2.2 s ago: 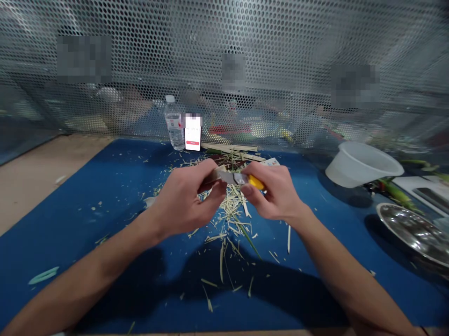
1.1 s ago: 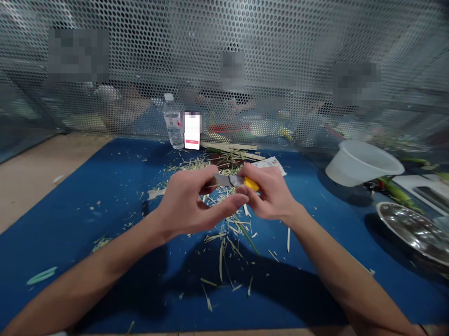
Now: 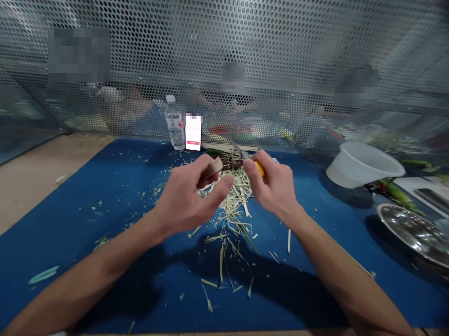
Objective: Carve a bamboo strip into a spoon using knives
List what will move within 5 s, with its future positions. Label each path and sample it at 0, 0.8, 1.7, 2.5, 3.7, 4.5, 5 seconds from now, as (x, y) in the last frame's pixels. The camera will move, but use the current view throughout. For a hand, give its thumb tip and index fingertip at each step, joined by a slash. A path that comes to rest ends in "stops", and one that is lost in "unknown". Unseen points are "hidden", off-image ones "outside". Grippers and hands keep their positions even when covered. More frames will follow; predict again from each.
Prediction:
yellow utility knife: (250, 162) (245, 173) (241, 181) (239, 183) (240, 181) (241, 187) (242, 183)
carved bamboo strip: (213, 168) (149, 204) (158, 200) (157, 198) (156, 206) (161, 190) (160, 201)
left hand: (228, 177)/(212, 189) (227, 181)/(228, 179) (237, 188)/(213, 199) (237, 192)/(210, 194) (238, 190)/(210, 198) (240, 198)/(208, 199) (239, 191)/(210, 204)
right hand: (243, 165)/(250, 175) (241, 179)/(245, 184) (232, 189)/(243, 192) (232, 191)/(242, 193) (232, 188)/(243, 192) (234, 194)/(244, 195) (233, 190)/(243, 191)

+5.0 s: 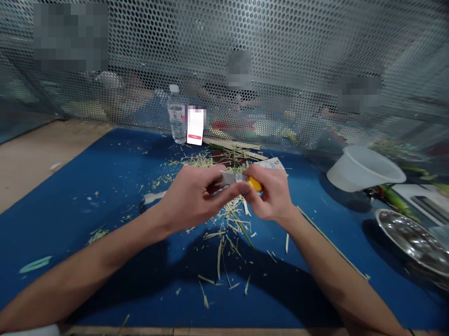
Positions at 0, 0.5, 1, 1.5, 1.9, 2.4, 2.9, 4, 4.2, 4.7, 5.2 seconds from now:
yellow utility knife: (246, 180) (248, 183) (245, 186) (248, 175) (260, 163) (246, 167) (244, 173) (227, 186) (240, 192) (272, 155) (256, 161)
carved bamboo strip: (160, 195) (163, 187) (163, 189) (165, 190) (157, 197) (168, 190) (167, 186) (182, 183) (219, 159) (231, 162) (227, 169)
left hand: (243, 188)/(213, 201) (248, 195)/(209, 197) (245, 199)/(214, 195) (244, 189)/(213, 199) (221, 185)/(228, 175) (225, 191)/(220, 187) (225, 192)/(224, 188) (223, 172)/(224, 179) (221, 167)/(216, 175) (227, 166)/(226, 181) (224, 169)/(222, 180)
right hand: (236, 187)/(246, 188) (242, 189)/(247, 191) (238, 193)/(245, 194) (241, 183)/(247, 186) (264, 158)/(251, 174) (229, 176)/(234, 182) (233, 179)/(239, 184) (229, 192)/(223, 188) (238, 199)/(233, 193) (255, 159)/(249, 159) (246, 169)/(244, 178)

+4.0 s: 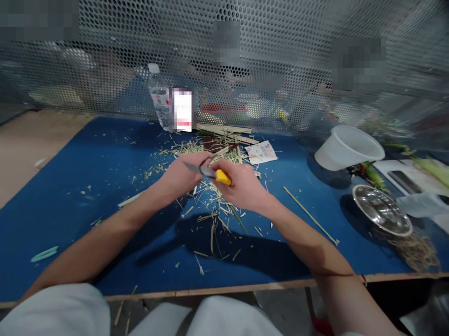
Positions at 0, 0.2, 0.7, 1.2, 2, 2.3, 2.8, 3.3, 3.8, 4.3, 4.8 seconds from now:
yellow utility knife: (214, 175) (226, 180) (255, 144) (240, 150) (225, 173) (224, 170) (226, 164) (221, 175) (218, 175) (219, 173) (221, 180)
carved bamboo strip: (172, 175) (207, 149) (217, 152) (213, 159) (157, 152) (156, 158) (159, 152) (153, 147) stops
left hand: (210, 161)/(212, 168) (208, 157)/(204, 164) (212, 157)/(213, 170) (209, 159)/(209, 169) (228, 184)/(197, 178) (222, 178)/(194, 181) (221, 176)/(192, 181) (226, 187)/(192, 175) (223, 184)/(189, 176) (215, 174)/(185, 181) (221, 191)/(185, 181)
right hand: (217, 181)/(211, 177) (224, 187)/(220, 181) (238, 148)/(234, 148) (230, 159)/(229, 167) (221, 179)/(230, 183) (218, 176)/(228, 181) (225, 166)/(231, 180) (222, 181)/(226, 189) (215, 182)/(228, 190) (211, 178)/(226, 188) (214, 187)/(226, 191)

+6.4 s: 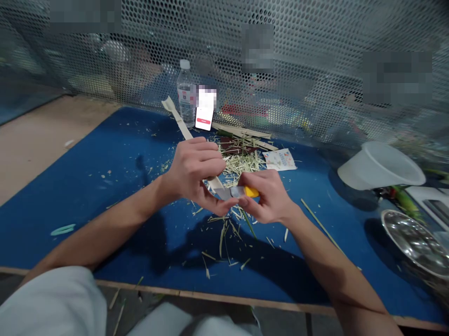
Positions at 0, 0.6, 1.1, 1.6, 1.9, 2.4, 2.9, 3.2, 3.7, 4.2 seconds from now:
yellow utility knife: (243, 191) (236, 194) (236, 190) (236, 188) (250, 177) (253, 167) (251, 166) (251, 165) (252, 167) (252, 169)
carved bamboo strip: (187, 136) (190, 137) (187, 137) (184, 135) (181, 150) (240, 155) (237, 150) (236, 148) (234, 154) (235, 154)
left hand: (237, 205)/(205, 182) (241, 208)/(205, 183) (241, 206)/(203, 180) (242, 208)/(208, 178) (234, 169)/(236, 163) (231, 172)/(244, 155) (247, 170)/(225, 170) (245, 166)/(223, 169) (247, 167)/(221, 172) (249, 168)/(226, 174)
right hand: (236, 198)/(246, 197) (229, 203)/(237, 203) (235, 201)/(235, 200) (235, 200)/(233, 199) (252, 180)/(242, 188) (244, 173)/(249, 170) (242, 171)/(249, 169) (242, 170)/(250, 169) (241, 172)/(251, 174) (242, 172)/(251, 176)

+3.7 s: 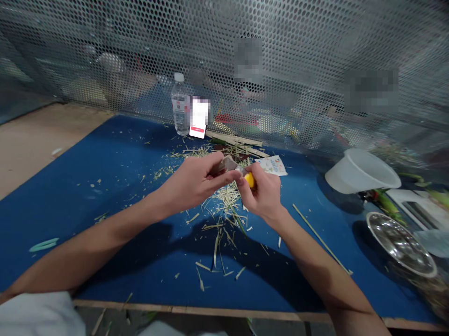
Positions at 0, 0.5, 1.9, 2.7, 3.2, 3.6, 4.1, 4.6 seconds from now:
yellow utility knife: (244, 175) (245, 177) (230, 177) (236, 176) (250, 176) (259, 179) stops
carved bamboo strip: (226, 163) (228, 163) (162, 157) (173, 160) (240, 162) (241, 167) stops
left hand: (239, 175)/(215, 180) (241, 177)/(219, 182) (205, 142)/(201, 139) (219, 151)/(213, 150) (250, 183)/(231, 176) (254, 190)/(229, 183) (255, 194)/(229, 186) (257, 190)/(229, 188)
right hand: (234, 179)/(243, 182) (234, 180)/(243, 184) (225, 178)/(233, 182) (230, 176)/(234, 178) (242, 180)/(241, 170) (247, 181)/(250, 178) (247, 184)/(254, 187) (246, 182)/(256, 187)

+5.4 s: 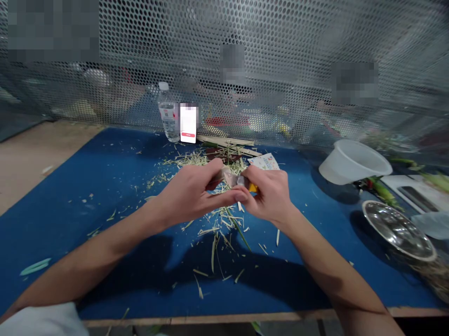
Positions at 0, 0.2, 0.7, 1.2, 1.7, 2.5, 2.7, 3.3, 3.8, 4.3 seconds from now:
left hand: (244, 197)/(212, 189) (244, 199)/(213, 189) (243, 192)/(215, 192) (243, 193)/(215, 189) (245, 195)/(215, 190) (245, 197)/(216, 192) (246, 199)/(217, 193) (243, 191)/(217, 190) (240, 192)/(220, 189) (240, 186)/(219, 188)

